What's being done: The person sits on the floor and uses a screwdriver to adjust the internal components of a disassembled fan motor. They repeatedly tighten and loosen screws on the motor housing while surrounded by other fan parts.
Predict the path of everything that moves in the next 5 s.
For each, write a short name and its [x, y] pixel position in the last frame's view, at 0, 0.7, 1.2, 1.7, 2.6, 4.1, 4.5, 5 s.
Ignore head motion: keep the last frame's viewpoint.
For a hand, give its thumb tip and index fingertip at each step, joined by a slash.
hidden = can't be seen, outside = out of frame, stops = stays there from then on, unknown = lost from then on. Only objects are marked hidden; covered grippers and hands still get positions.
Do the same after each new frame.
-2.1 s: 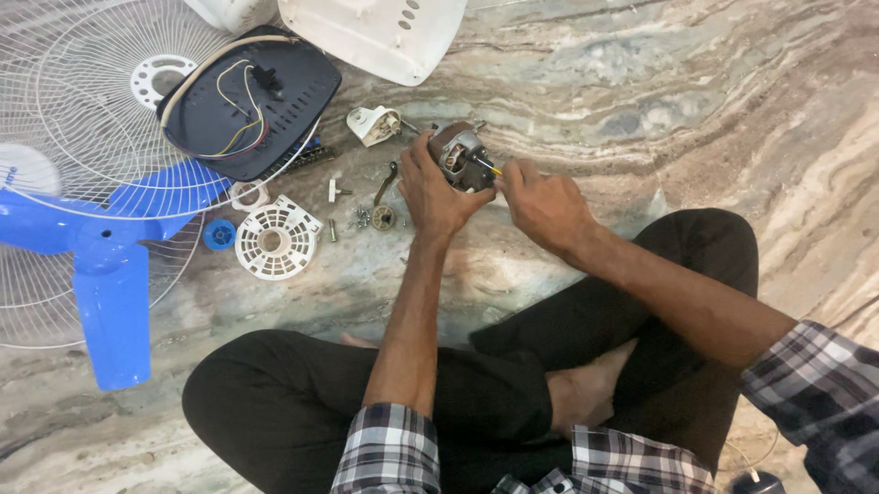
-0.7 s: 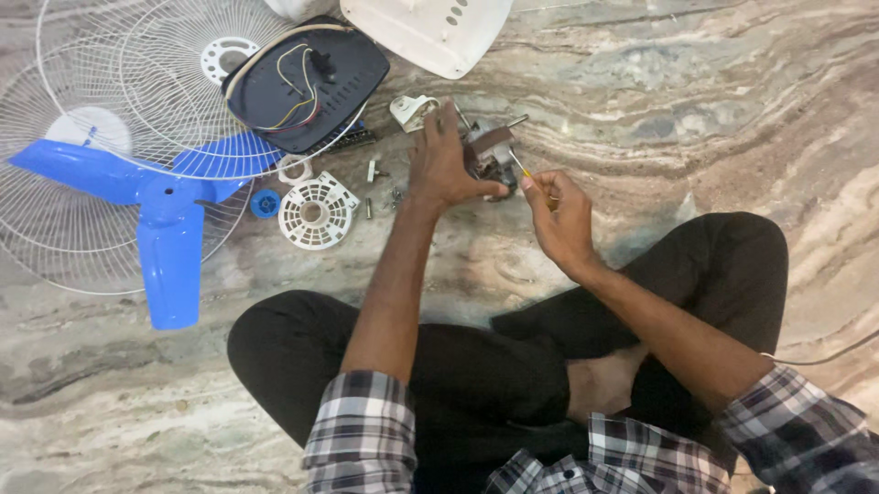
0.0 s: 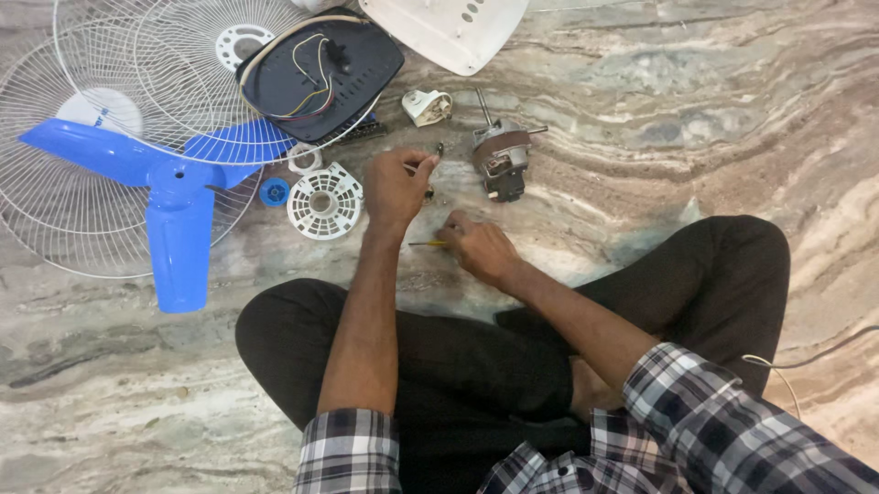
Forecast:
metal fan motor: [501, 161] [501, 161] [486, 161] [481, 147] [465, 124] [475, 126] stops
yellow-handled screwdriver: [438, 243] [470, 244] [502, 227] [527, 221] [525, 108] [543, 124] [539, 113] [535, 116]
left hand: [436, 160]/[429, 159] [436, 155]/[443, 168] [502, 207]/[455, 125] [507, 182]/[450, 128] [456, 129]/[465, 129] [479, 148]/[471, 133] stops
right hand: [453, 245]/[441, 235] [488, 251]/[485, 239] [509, 238]/[504, 224] [525, 228]/[520, 221] [503, 125]/[508, 114] [507, 150]/[526, 117] [505, 147]/[524, 108] [508, 144]/[525, 118]

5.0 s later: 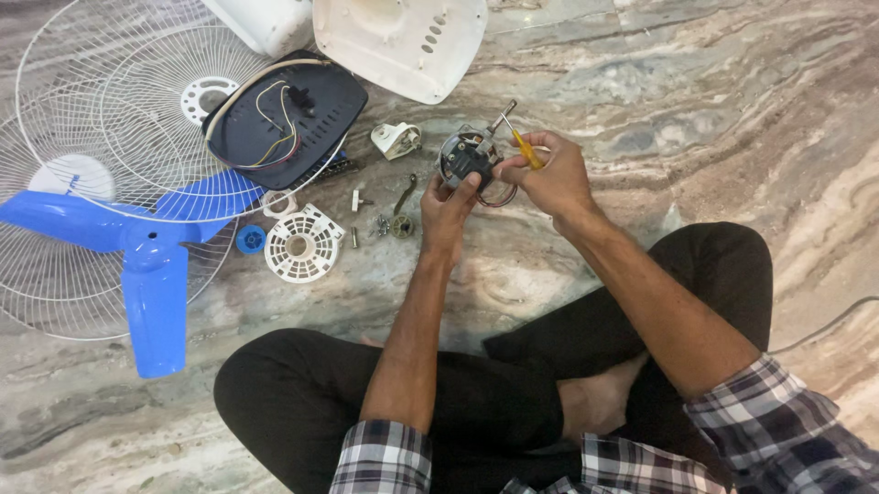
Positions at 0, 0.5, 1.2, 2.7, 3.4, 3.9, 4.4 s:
metal fan motor: [468, 159] [460, 156] [447, 155] [458, 158] stops
yellow-handled screwdriver: [521, 143] [526, 147] [501, 183] [505, 179] [505, 175] stops
left hand: [472, 179]/[461, 164] [463, 176]/[453, 161] [451, 173]/[443, 160] [472, 181]/[450, 160] stops
right hand: [498, 171]/[511, 145] [533, 158]/[525, 148] [504, 196]/[509, 180] [504, 191]/[523, 184] [499, 189]/[526, 177] [504, 193]/[526, 174] [500, 181]/[531, 179]

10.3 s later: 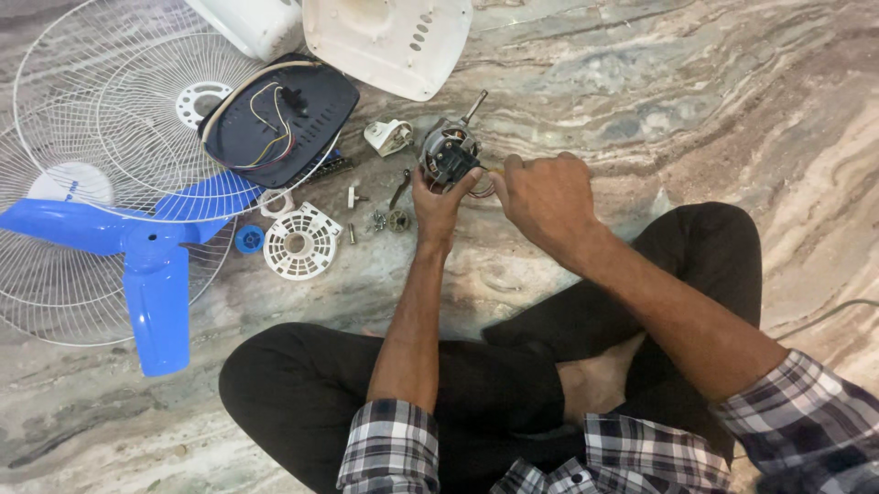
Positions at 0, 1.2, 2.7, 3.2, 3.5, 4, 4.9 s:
left hand: [477, 173]/[444, 152] [461, 168]/[437, 149] [478, 177]/[433, 155] [480, 179]/[433, 153] [483, 182]/[432, 151] [490, 189]/[438, 149] [472, 180]/[432, 156]
right hand: [490, 181]/[520, 182] [504, 175]/[521, 157] [508, 185]/[515, 171] [510, 192]/[512, 171] [494, 187]/[516, 176] [522, 193]/[519, 182] [504, 190]/[508, 181]

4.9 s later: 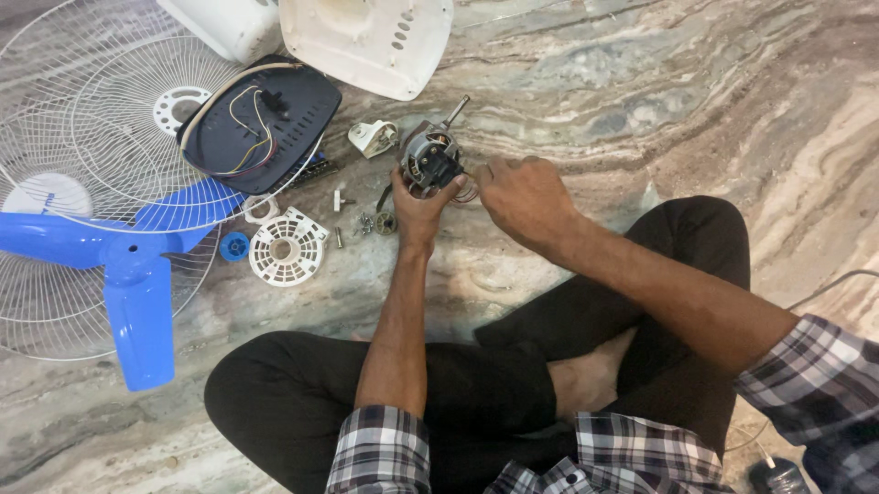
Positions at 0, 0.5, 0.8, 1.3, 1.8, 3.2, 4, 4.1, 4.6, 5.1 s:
yellow-handled screwdriver: [477, 177] [471, 171] [466, 171] [465, 170] [487, 178] [487, 203] [510, 185] [503, 179] [470, 171] [471, 172]
left hand: [461, 180]/[420, 156] [440, 175]/[413, 155] [447, 177]/[417, 154] [448, 176]/[418, 155] [472, 184]/[414, 155] [476, 198]/[409, 153] [441, 165]/[423, 148] [431, 165]/[416, 149] stops
right hand: [492, 189]/[495, 179] [489, 173]/[492, 160] [472, 181]/[494, 172] [482, 180]/[482, 167] [489, 186]/[503, 169] [491, 212]/[505, 208] [515, 196]/[521, 182] [504, 193]/[511, 176] [468, 184]/[475, 169] [467, 181]/[471, 166]

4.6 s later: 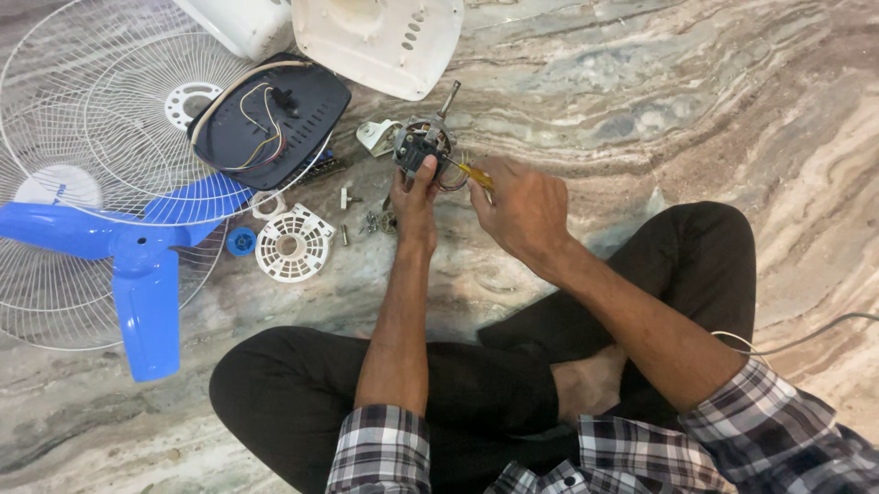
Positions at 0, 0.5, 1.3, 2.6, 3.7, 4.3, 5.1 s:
metal fan motor: [422, 147] [423, 146] [435, 156] [438, 163] [454, 171] [460, 182] [458, 183]
yellow-handled screwdriver: [472, 172] [474, 172] [478, 174] hidden [500, 202] [536, 178] [543, 195]
left hand: [428, 162]/[417, 148] [434, 163]/[418, 148] [464, 176]/[424, 153] [469, 184]/[420, 153] [487, 200]/[422, 154] [482, 230]/[431, 148] [403, 168]/[401, 167]
right hand: [471, 184]/[478, 169] [470, 181]/[474, 166] [496, 191]/[494, 172] [480, 185]/[498, 175] [502, 201]/[522, 230] [533, 195]/[547, 174] [445, 173]/[476, 127]

